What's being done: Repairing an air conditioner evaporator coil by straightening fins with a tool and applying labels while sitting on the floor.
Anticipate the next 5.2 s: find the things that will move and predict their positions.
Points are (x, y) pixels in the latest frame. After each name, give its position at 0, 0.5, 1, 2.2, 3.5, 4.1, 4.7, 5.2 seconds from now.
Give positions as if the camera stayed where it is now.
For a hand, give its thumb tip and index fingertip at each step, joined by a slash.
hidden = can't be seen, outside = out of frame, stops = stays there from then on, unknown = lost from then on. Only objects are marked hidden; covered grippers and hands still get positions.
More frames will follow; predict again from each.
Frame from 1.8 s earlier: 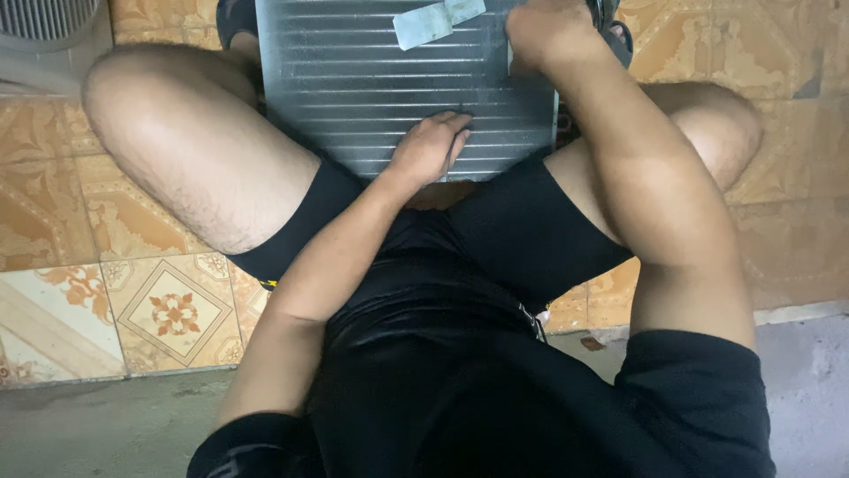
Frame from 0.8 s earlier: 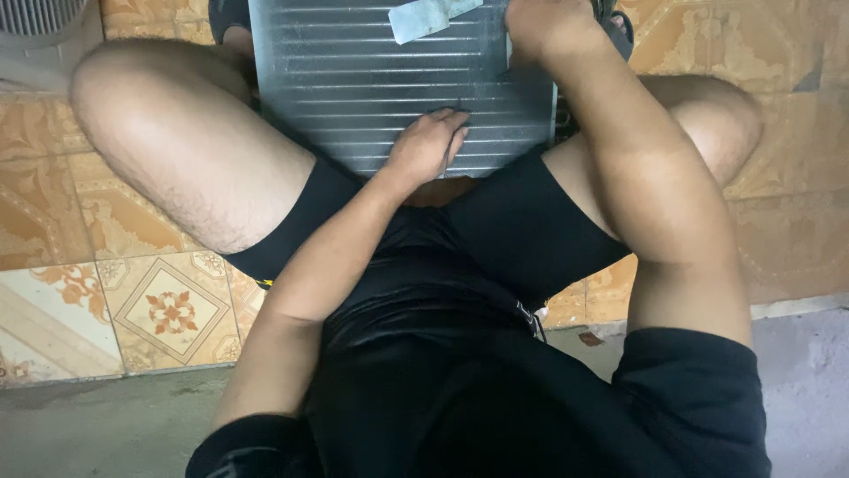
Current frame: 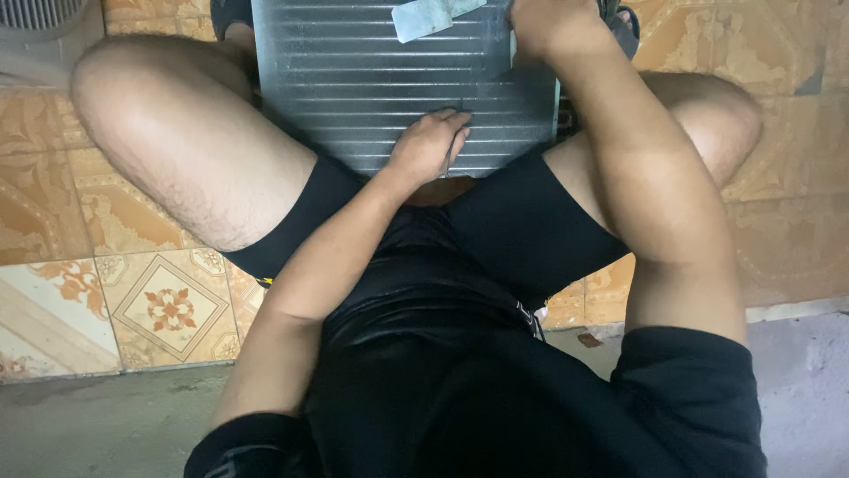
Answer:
metal tweezers: (452, 141) (456, 136) (462, 112) (379, 50) (440, 96) (449, 103) (451, 98) (456, 93)
bent gray metal plate with blue mark: hidden (517, 51) (515, 48) (516, 70) (517, 62) (505, 59) (507, 59) (517, 56)
left hand: (464, 131)/(470, 121) (467, 131)/(469, 114) (467, 131)/(472, 96) (383, 69)/(392, 57) (440, 116)/(440, 88) (449, 114)/(449, 100) (438, 115)/(445, 106) (437, 107)/(450, 96)

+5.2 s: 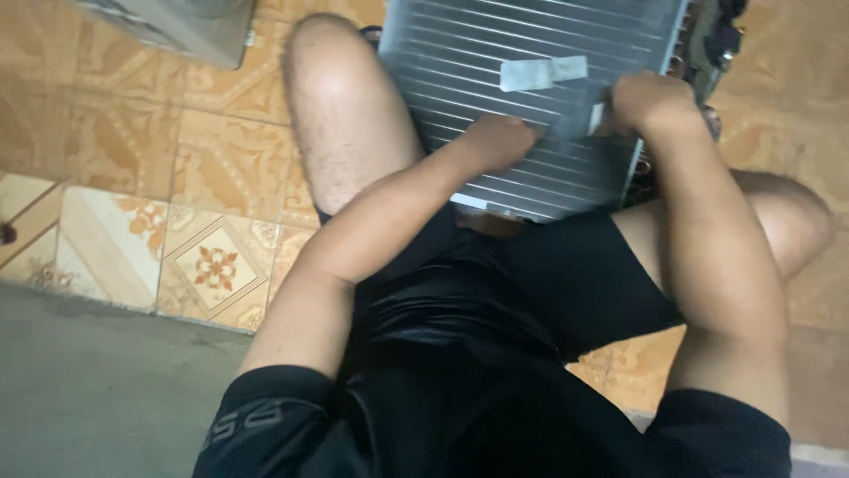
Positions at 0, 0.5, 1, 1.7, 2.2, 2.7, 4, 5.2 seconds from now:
metal tweezers: (537, 135) (541, 131) (537, 133) hidden hidden (448, 311) (481, 278) hidden
bent gray metal plate with blue mark: (596, 119) (596, 116) (595, 120) (593, 138) (610, 140) (606, 147) (603, 164) (597, 144)
left hand: (518, 143)/(530, 137) (523, 140)/(532, 136) (519, 147)/(523, 144) (530, 159)/(502, 170) (574, 323)/(568, 303) (605, 354)/(574, 346) (687, 362)/(638, 357) unknown
right hand: (621, 131)/(634, 119) (608, 131)/(628, 111) (605, 136)/(631, 125) (607, 142)/(620, 132) (624, 154)/(639, 142) (634, 148)/(641, 144) (612, 164)/(619, 160) (585, 156)/(574, 162)

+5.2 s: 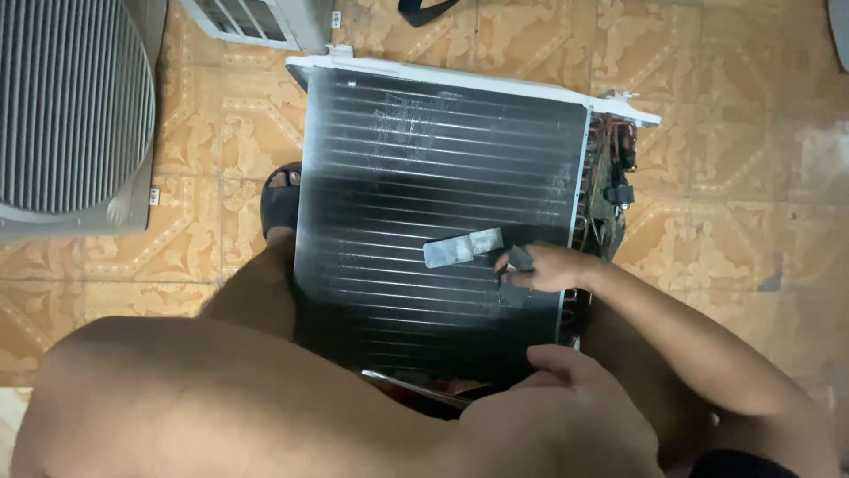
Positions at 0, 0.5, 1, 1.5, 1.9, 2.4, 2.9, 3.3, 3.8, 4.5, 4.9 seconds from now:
metal tweezers: hidden hidden (448, 193) (431, 216) (419, 232) (415, 231) outside outside (431, 229) (434, 235) (434, 236)
bent gray metal plate with blue mark: (519, 260) (543, 268) (572, 231) (537, 247) (527, 245) (528, 247) (524, 242) (518, 250) (522, 247) (508, 251) (508, 252)
right hand: (509, 277)/(502, 276) (534, 292)/(530, 284) (550, 228)/(542, 205) (511, 239)/(537, 228) (506, 249)/(523, 228) (500, 242)/(512, 228) (504, 242)/(517, 228) (500, 249)/(514, 226) (504, 242)/(516, 231) (491, 252)/(497, 229) (492, 253)/(495, 231)

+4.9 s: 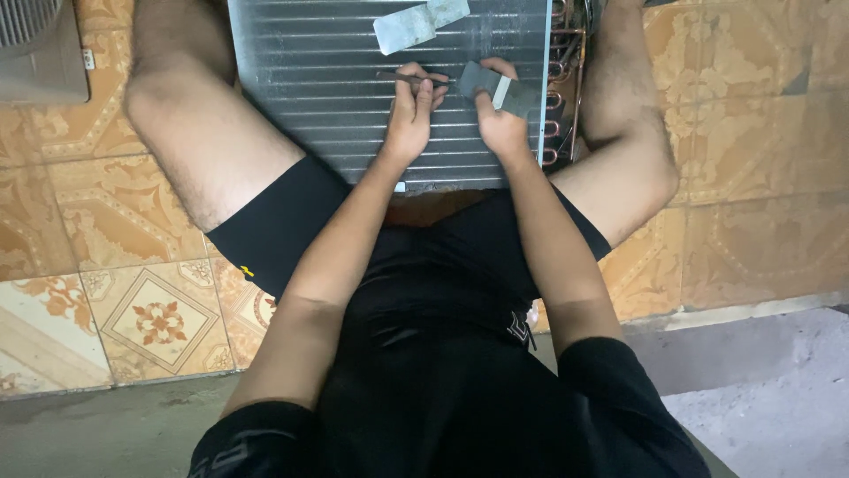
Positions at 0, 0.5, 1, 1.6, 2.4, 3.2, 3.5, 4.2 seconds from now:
metal tweezers: (417, 78) (416, 81) (414, 81) (415, 83) (416, 85) (404, 96) stops
bent gray metal plate with blue mark: (500, 90) (498, 94) (498, 94) (500, 92) (496, 95) (519, 88) stops
left hand: (427, 86)/(427, 75) (428, 88)/(428, 79) (424, 86)/(424, 77) (425, 88)/(428, 81) (426, 90)/(429, 82) (410, 117)/(405, 95) (464, 148)/(477, 127) outside
right hand: (483, 96)/(484, 65) (481, 98)/(482, 68) (482, 98)/(483, 69) (484, 97)/(482, 70) (480, 98)/(479, 70) (497, 93)/(501, 66) stops

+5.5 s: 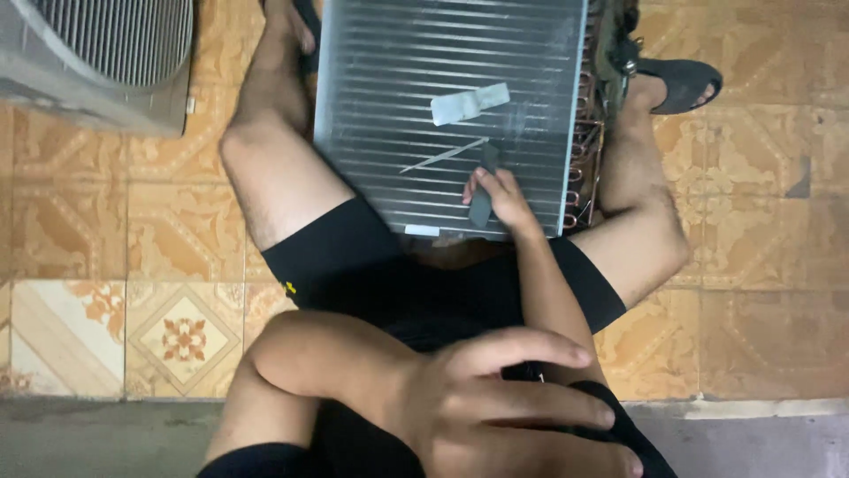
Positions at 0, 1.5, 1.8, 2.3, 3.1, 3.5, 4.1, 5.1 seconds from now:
metal tweezers: (444, 155) (449, 158) (450, 157) (557, 149) (566, 127) (550, 145) stops
bent gray metal plate with blue mark: (484, 186) (393, 174) (393, 172) (416, 153) (450, 146) (463, 146) stops
left hand: (576, 472)/(618, 456) (411, 190)/(416, 182) (413, 188)/(403, 183) (412, 162)/(419, 142) (457, 144)/(450, 139) (470, 143)/(479, 125) (470, 139)/(480, 127) (474, 143)/(485, 132)
right hand: (478, 169)/(472, 188) (438, 184)/(433, 174) (436, 170)/(431, 163) (577, 121)/(567, 106) (546, 127)/(533, 132) (522, 133)/(518, 143) (523, 137)/(525, 132) (512, 142)/(511, 136)

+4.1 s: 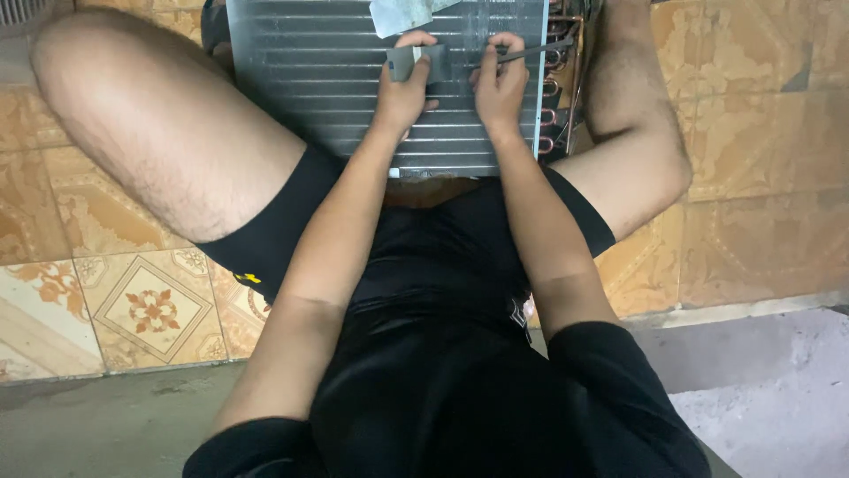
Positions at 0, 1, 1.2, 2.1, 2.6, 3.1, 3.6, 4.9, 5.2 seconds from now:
metal tweezers: (515, 54) (512, 57) (508, 58) hidden hidden hidden hidden (548, 69) (537, 74)
bent gray metal plate with blue mark: (417, 62) (420, 65) (420, 67) (476, 156) (562, 291) (414, 384) (355, 379) (404, 48) (414, 48)
left hand: (424, 59)/(434, 41) (429, 63)/(440, 47) (429, 63)/(441, 47) (533, 267)/(566, 251) outside/(696, 477) (596, 416)/(634, 438) (513, 449)/(544, 454) (374, 17)/outside (408, 42)/(392, 9)
right hand: (488, 49)/(490, 42) (475, 57)/(473, 49) (467, 59)/(469, 47) (480, 62)/(475, 54) (476, 61)/(471, 57) (476, 64)/(472, 58) (475, 62)/(471, 59) (502, 51)/(509, 42) (517, 50)/(492, 62)

